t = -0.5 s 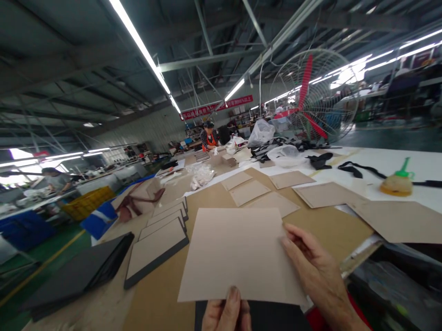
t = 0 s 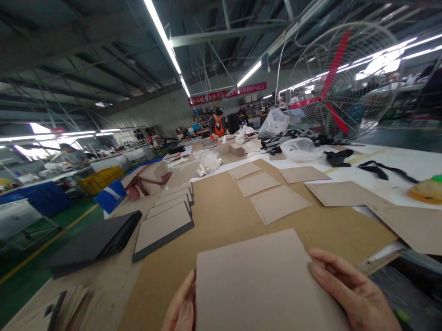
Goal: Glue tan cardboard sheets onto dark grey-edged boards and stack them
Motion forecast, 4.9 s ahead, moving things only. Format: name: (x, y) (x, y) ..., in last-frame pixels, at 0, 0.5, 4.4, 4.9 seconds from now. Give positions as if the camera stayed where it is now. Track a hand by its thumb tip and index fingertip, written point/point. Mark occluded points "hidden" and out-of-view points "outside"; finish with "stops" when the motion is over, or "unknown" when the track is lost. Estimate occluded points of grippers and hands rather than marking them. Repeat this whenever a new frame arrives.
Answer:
tan cardboard sheet: hidden hidden (246, 278) (253, 287)

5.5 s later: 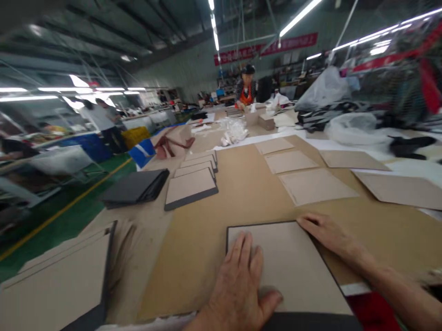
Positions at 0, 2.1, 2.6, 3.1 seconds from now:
left hand: (278, 298)/(262, 250) (265, 285)/(262, 246) stops

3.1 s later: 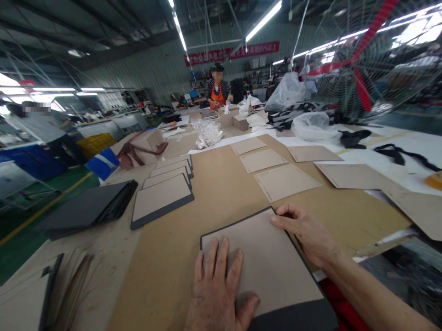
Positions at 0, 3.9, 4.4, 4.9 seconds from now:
tan cardboard sheet: (259, 262) (152, 218) stops
dark grey board: (261, 268) (153, 222) stops
tan cardboard sheet: (286, 181) (280, 173) (215, 188) (251, 223)
left hand: (246, 292)/(241, 251) (277, 198)/(260, 175) (208, 195)/(209, 196) (242, 256)/(238, 245)
right hand: (269, 217)/(279, 218) (290, 154)/(292, 160) (294, 178)/(284, 172) unknown

